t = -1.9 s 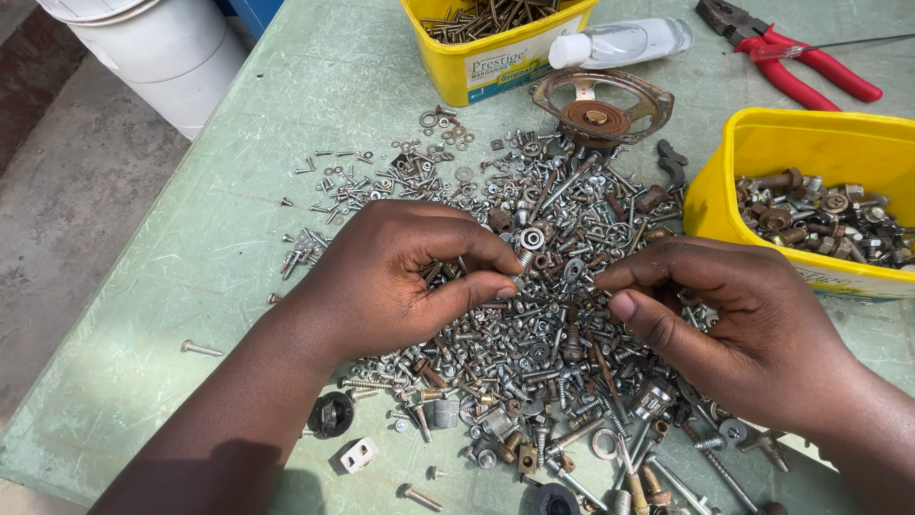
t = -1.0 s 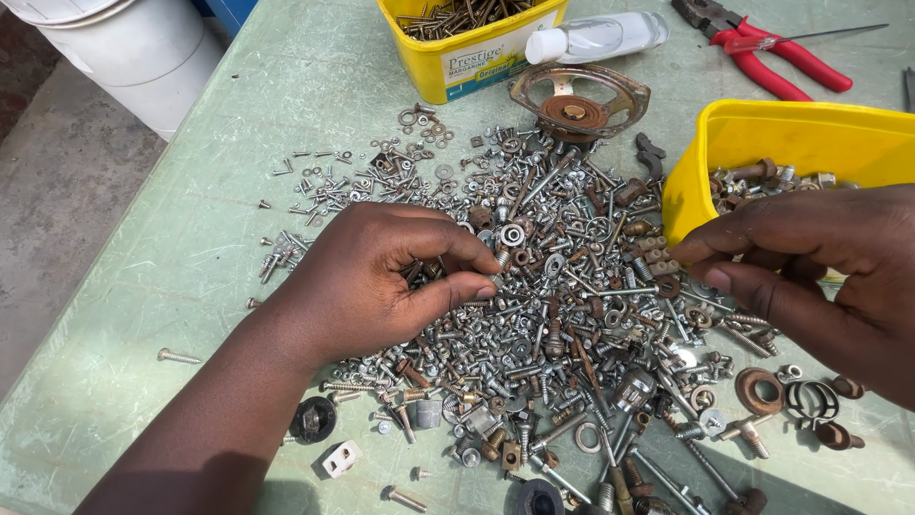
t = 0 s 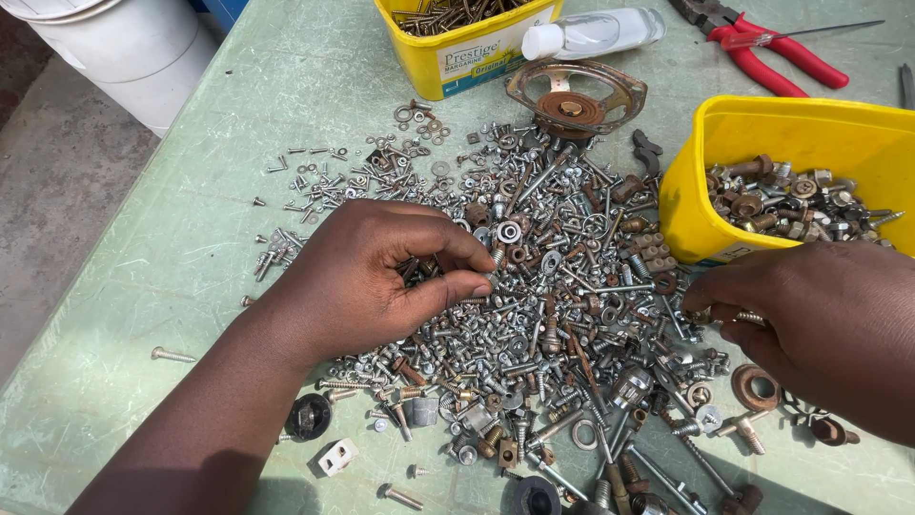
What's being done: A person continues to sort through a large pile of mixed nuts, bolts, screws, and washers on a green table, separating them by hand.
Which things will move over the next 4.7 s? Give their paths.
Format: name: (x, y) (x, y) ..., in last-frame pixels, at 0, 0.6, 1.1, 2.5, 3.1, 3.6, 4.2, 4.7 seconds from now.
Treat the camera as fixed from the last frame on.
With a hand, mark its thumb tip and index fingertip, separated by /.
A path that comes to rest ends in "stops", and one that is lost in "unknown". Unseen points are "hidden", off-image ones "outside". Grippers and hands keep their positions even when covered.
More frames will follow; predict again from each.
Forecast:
left hand: (489, 289)/(491, 271) (487, 292)/(489, 275) (475, 309)/(479, 296) (374, 194)/(374, 195) (320, 203)/(334, 194) (283, 236)/(326, 232) (303, 280)/(325, 268) (332, 267)/(340, 266)
right hand: (727, 318)/(695, 313) (704, 326)/(696, 332) (682, 386)/(650, 372) (579, 324)/(568, 317) (577, 330)/(555, 301) (576, 327)/(553, 299) (579, 321)/(554, 310) (574, 322)/(548, 299)

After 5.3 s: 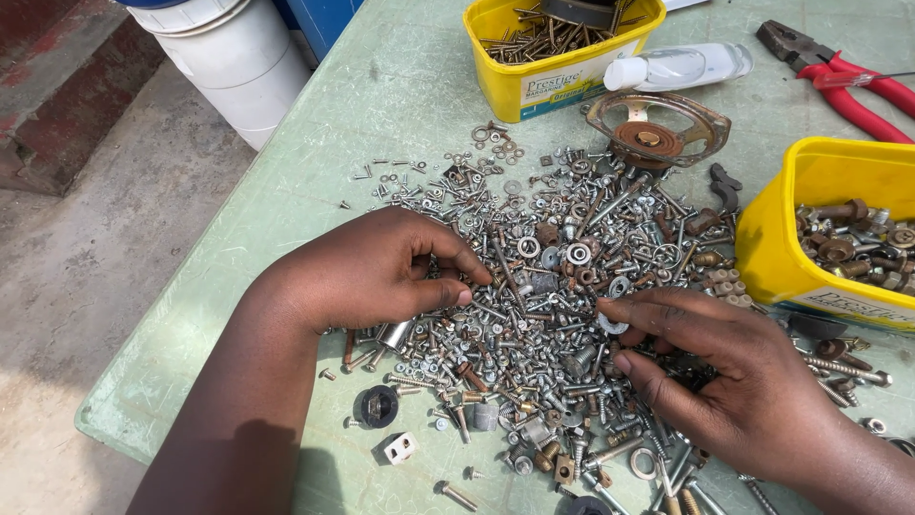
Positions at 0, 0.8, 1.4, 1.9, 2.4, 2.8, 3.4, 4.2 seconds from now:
flat grey metal washer: (612, 323) (618, 331) (633, 307) (647, 285) (760, 241) (819, 204) (618, 312) (608, 323)
left hand: (466, 297)/(491, 287) (460, 340)/(481, 336) (511, 371)/(515, 359) (551, 353)/(539, 347) (552, 338)/(550, 313) (548, 335)/(549, 313) (546, 339)/(552, 313) (543, 341)/(551, 316)
right hand: (622, 369)/(601, 305) (626, 355)/(603, 315) (627, 355)/(607, 356) (660, 333)/(644, 275) (785, 254)/(764, 217) (844, 232)/(844, 188) (642, 359)/(613, 318) (625, 369)/(601, 329)

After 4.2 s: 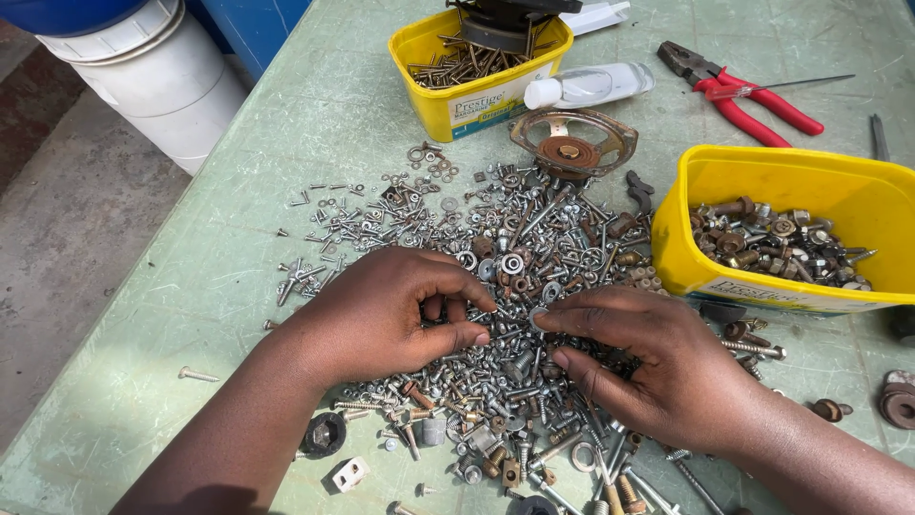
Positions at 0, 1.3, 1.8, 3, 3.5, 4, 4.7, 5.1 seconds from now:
flat grey metal washer: (540, 319) (543, 360) hidden (471, 283) (468, 286) (477, 298) (463, 275) (447, 280)
left hand: (485, 343)/(491, 319) (523, 358)/(532, 353) (454, 281)/(446, 285) (461, 297)/(462, 289) (464, 297)/(467, 289) (472, 314)/(498, 287) (460, 287)/(480, 267) (444, 292)/(453, 281)
right hand: (558, 360)/(535, 326) (553, 377)/(579, 382) (671, 219)/(666, 209) (620, 344)/(606, 332) (621, 348)/(609, 332) (531, 397)/(520, 375) (512, 364)/(523, 352) (490, 367)/(452, 367)

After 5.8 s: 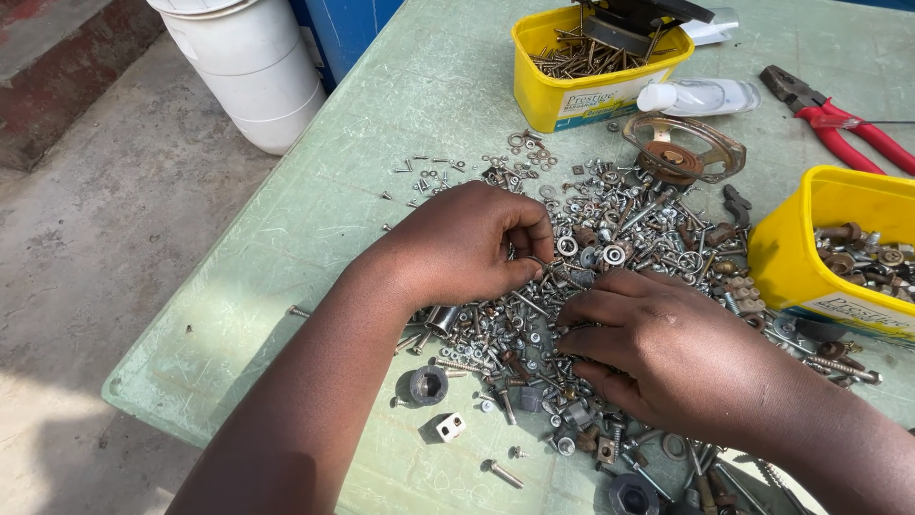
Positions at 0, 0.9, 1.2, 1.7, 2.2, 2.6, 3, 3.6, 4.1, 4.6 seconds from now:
right hand: (571, 366)/(561, 357) (623, 341)/(619, 316) (648, 320)/(638, 289) (665, 311)/(652, 290) (632, 297)/(599, 266) (634, 297)/(649, 281) (663, 297)/(652, 277) (694, 348)/(680, 328) (688, 362)/(673, 344) (716, 332)/(690, 312)

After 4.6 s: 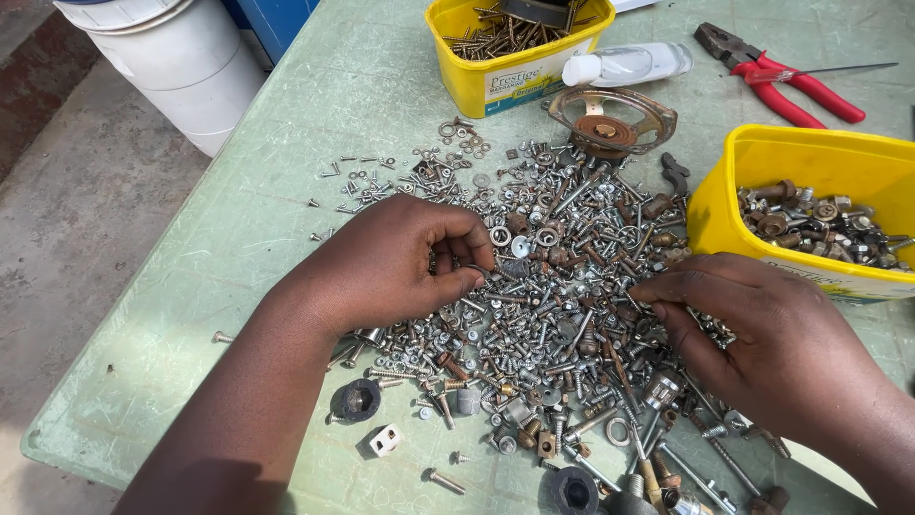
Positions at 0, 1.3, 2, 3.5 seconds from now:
flat grey metal washer: (479, 270) (488, 281) (425, 231) (494, 293)
left hand: (474, 281)/(486, 275) (485, 293)/(502, 280) (423, 237)/(430, 233) (495, 307)/(511, 294)
right hand: (663, 313)/(636, 295) (611, 360)/(611, 347) (634, 350)/(622, 325) (765, 341)/(746, 321)

